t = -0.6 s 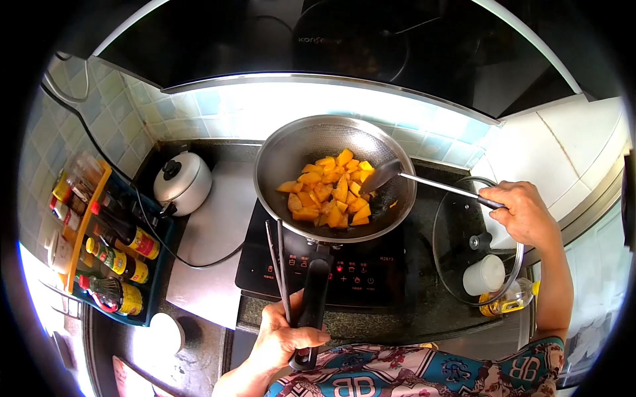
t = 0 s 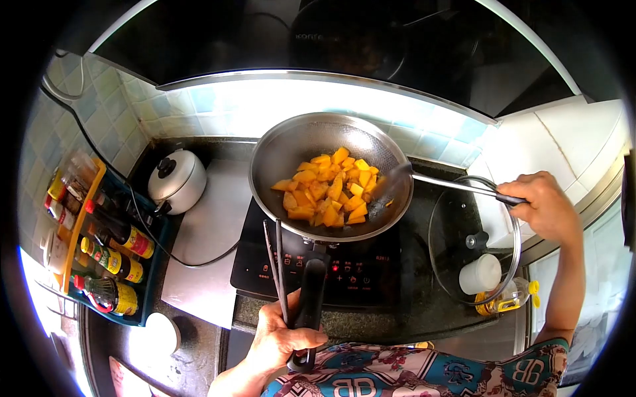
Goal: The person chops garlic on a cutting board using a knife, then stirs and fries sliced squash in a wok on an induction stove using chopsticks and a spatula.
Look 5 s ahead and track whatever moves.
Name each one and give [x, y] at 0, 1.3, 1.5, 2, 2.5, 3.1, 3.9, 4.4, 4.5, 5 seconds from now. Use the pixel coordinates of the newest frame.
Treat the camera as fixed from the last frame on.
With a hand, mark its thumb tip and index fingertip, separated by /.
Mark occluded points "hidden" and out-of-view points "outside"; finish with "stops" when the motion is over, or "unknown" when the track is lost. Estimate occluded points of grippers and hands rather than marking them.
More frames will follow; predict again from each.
metal spatula with black handle: [442, 184] [418, 180] [398, 161] [404, 186] [322, 180] [382, 162] [389, 178] [386, 187] [386, 195] [386, 195]
pair of dark chopsticks: [279, 278] [276, 283] [259, 292] [198, 314] [203, 322] [206, 316] [223, 311] [216, 335] [205, 343] [173, 360]
left hand: [328, 339]/[323, 301] [324, 320]/[314, 286] [293, 319]/[290, 291] [218, 321]/[230, 307] [226, 332]/[241, 316] [228, 329]/[242, 314] [251, 325]/[263, 310] [214, 327]/[245, 330] [203, 335]/[229, 337] [165, 343]/[168, 346]
right hand: [517, 210]/[505, 194] [473, 216]/[464, 196] [447, 199]/[440, 179] [465, 216]/[457, 198] [412, 181]/[391, 167] [455, 192]/[443, 176] [435, 207]/[429, 196] [443, 206]/[436, 189] [409, 292]/[404, 276] [347, 359]/[337, 352]

